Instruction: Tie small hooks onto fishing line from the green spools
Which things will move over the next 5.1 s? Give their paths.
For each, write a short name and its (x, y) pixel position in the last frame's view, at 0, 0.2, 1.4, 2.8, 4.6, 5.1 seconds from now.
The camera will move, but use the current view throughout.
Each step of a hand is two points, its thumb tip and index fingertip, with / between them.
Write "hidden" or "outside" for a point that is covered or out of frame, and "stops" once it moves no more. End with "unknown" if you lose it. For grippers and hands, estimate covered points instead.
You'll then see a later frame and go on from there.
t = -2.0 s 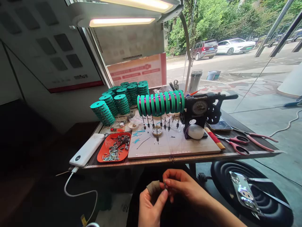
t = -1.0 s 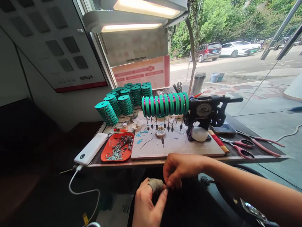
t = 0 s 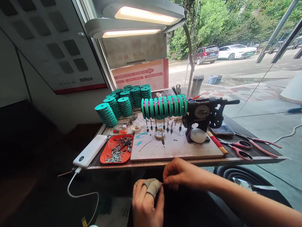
fishing line end with small metal fitting: (163, 183) (162, 184) hidden (163, 174) hidden hidden
left hand: (159, 187)/(161, 186) (157, 187)/(160, 186) (165, 187)/(164, 195) (143, 148)/(146, 151) unknown
right hand: (166, 184)/(166, 187) (164, 183)/(166, 186) (165, 186)/(165, 192) (166, 169)/(167, 174) (244, 142)/(241, 138) (225, 145)/(222, 146)

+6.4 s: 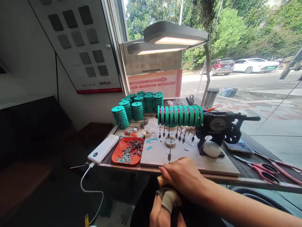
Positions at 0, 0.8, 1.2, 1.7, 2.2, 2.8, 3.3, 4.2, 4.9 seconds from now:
red and yellow cylindrical tool: (162, 180) (223, 166) (247, 160) (239, 161) stops
thin metal needle: hidden hidden (159, 199) (163, 202) (167, 208) (167, 199) stops
right hand: (161, 168)/(169, 178) (166, 176)/(174, 175) (255, 161)/(245, 156) (169, 200)/(169, 205) (171, 201)/(171, 207) (171, 197)/(174, 205) (172, 201)/(171, 205) (172, 207)/(171, 207) (171, 201)/(172, 203)

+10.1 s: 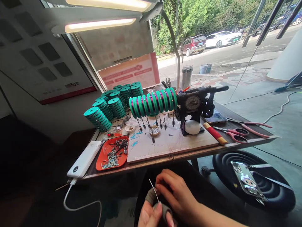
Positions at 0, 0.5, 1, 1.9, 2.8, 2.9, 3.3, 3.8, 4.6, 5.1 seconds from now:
right hand: (159, 185)/(158, 192) (159, 171)/(160, 177) (164, 165)/(164, 171) (168, 142)/(169, 147) (171, 159)/(173, 165) (171, 160)/(173, 166) (171, 158)/(171, 164) (170, 159)/(172, 166) (170, 159)/(172, 168) (174, 145)/(171, 146)

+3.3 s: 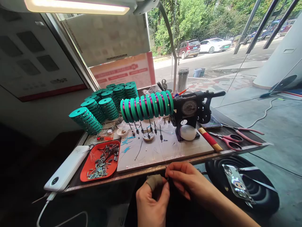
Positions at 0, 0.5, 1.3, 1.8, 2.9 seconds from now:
left hand: (170, 182)/(171, 185) (173, 182)/(176, 183) (173, 184)/(172, 180) (168, 182)/(164, 180) (174, 186)/(174, 184)
right hand: (166, 170)/(166, 177) (165, 172)/(167, 179) (164, 172)/(167, 181) (169, 154)/(166, 154) (166, 168)/(168, 173)

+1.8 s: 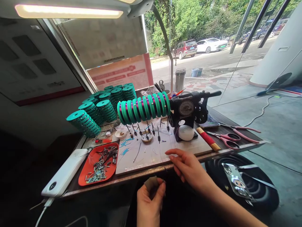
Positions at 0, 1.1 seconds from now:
left hand: (167, 184)/(163, 182) (173, 188)/(173, 186)
right hand: (167, 156)/(164, 155) (164, 170)/(167, 175)

